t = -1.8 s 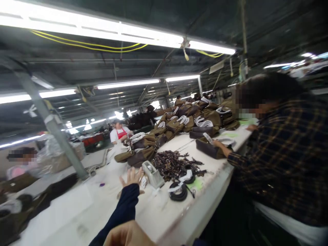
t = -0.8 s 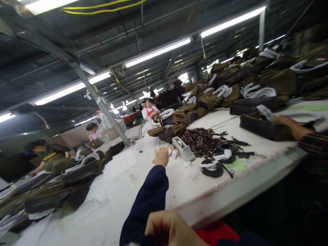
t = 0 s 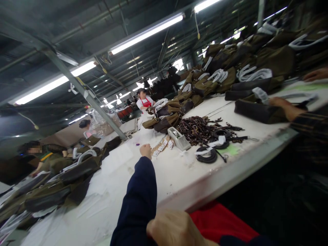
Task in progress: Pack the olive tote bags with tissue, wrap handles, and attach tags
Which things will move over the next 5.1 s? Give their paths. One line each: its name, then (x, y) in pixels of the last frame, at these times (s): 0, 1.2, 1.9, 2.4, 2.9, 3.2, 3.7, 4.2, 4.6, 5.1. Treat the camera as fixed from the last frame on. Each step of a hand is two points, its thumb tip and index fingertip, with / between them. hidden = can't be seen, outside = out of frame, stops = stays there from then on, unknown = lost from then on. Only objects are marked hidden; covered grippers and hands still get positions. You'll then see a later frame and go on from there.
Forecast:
olive tote bag with white-wrapped handles: (167, 109) (167, 109) (167, 109) (167, 109) (167, 109) (167, 109) (167, 109) (149, 96) (140, 141) (148, 166)
leopard-print charm with braided cord: hidden hidden hidden hidden hidden hidden hidden (136, 93) (122, 122) hidden
left hand: (150, 141)/(150, 143) (158, 147)/(158, 148) (155, 146)/(157, 146) (146, 156)/(146, 154) (150, 170)/(149, 166) (166, 154)/(166, 152) (171, 155)/(173, 153) (155, 145)/(152, 143) (118, 142)/(112, 142) (111, 173)/(105, 167)
right hand: (151, 233)/(154, 242) (139, 196)/(142, 191) unknown

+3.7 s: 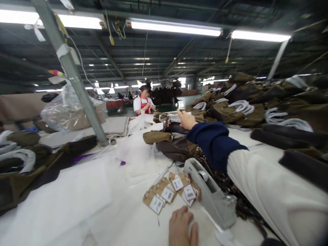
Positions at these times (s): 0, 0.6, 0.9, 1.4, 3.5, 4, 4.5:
olive tote bag with white-wrapped handles: (175, 128) (177, 95) (146, 196) outside hidden hidden outside
left hand: (191, 224)/(193, 219) (172, 204)/(163, 190) outside/(47, 213) unknown
right hand: (178, 123)/(177, 116) (196, 52)/(203, 54) unknown

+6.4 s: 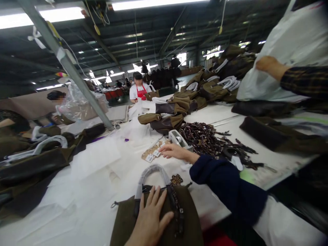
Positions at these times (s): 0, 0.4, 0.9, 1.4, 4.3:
olive tote bag with white-wrapped handles: (156, 219) (154, 211) (148, 207) (143, 209) (143, 209)
leopard-print charm with braided cord: (176, 181) (176, 181) (170, 177) (163, 180) hidden
left hand: (168, 211)/(166, 189) (162, 202)/(162, 183) (166, 195)/(161, 196) (159, 193)/(160, 193) unknown
right hand: (163, 156)/(159, 154) (180, 200)/(176, 190) (177, 205)/(175, 200) (169, 187)/(167, 178) (176, 192)/(177, 200)

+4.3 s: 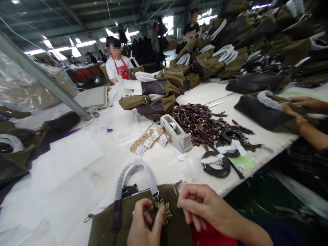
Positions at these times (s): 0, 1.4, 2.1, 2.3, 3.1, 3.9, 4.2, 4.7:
leopard-print charm with braided cord: hidden (161, 217) (163, 216) (164, 215) (151, 216) (150, 217) (151, 224) (154, 220)
right hand: (179, 203)/(180, 208) (162, 199)/(161, 204) (161, 208)/(161, 211) (160, 203)/(161, 208) (160, 208)/(161, 210) (160, 206)/(159, 209) (157, 210)/(157, 212) (163, 202)/(159, 203)

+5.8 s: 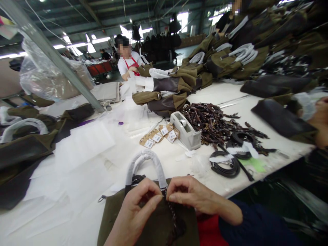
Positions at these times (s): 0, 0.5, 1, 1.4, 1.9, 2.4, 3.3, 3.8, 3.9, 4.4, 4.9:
leopard-print charm with braided cord: (172, 208) (173, 217) (179, 215) (177, 214) (179, 212) (174, 190) (176, 197) (176, 196) stops
left hand: (161, 195)/(159, 201) (163, 187)/(165, 189) (164, 184)/(165, 184) (163, 183)/(163, 185) (159, 184)/(155, 189) (157, 192)/(158, 202) (168, 188)/(168, 189) (168, 187)/(168, 191) (169, 187)/(168, 191) (170, 187)/(168, 192) (170, 188)/(168, 188)
right hand: (169, 198)/(169, 201) (165, 197)/(165, 196) (169, 189)/(167, 188) (166, 186)/(164, 187) (168, 188)/(162, 179) (179, 184)/(183, 187) (169, 186)/(168, 184) (171, 183)/(170, 184) (170, 184)/(169, 185) (170, 185)/(170, 186) (174, 185)/(173, 182)

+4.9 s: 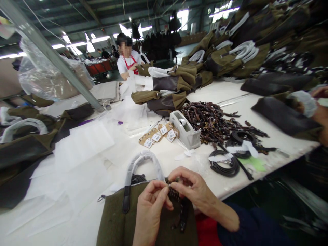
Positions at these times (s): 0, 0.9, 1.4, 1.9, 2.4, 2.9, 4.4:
leopard-print charm with braided cord: (174, 193) (169, 198) (161, 201) (164, 201) (162, 203) (163, 204) (168, 198)
left hand: (168, 187)/(166, 187) (168, 202)/(165, 207) (164, 211)/(164, 225) (170, 211)/(168, 224) (170, 209)/(166, 207) (162, 213)/(166, 208) unknown
right hand: (172, 184)/(171, 182) (173, 198)/(172, 195) (164, 205)/(163, 211) (168, 203)/(173, 206) (165, 190)/(165, 193) (169, 226)/(169, 229) (121, 154)/(123, 135)

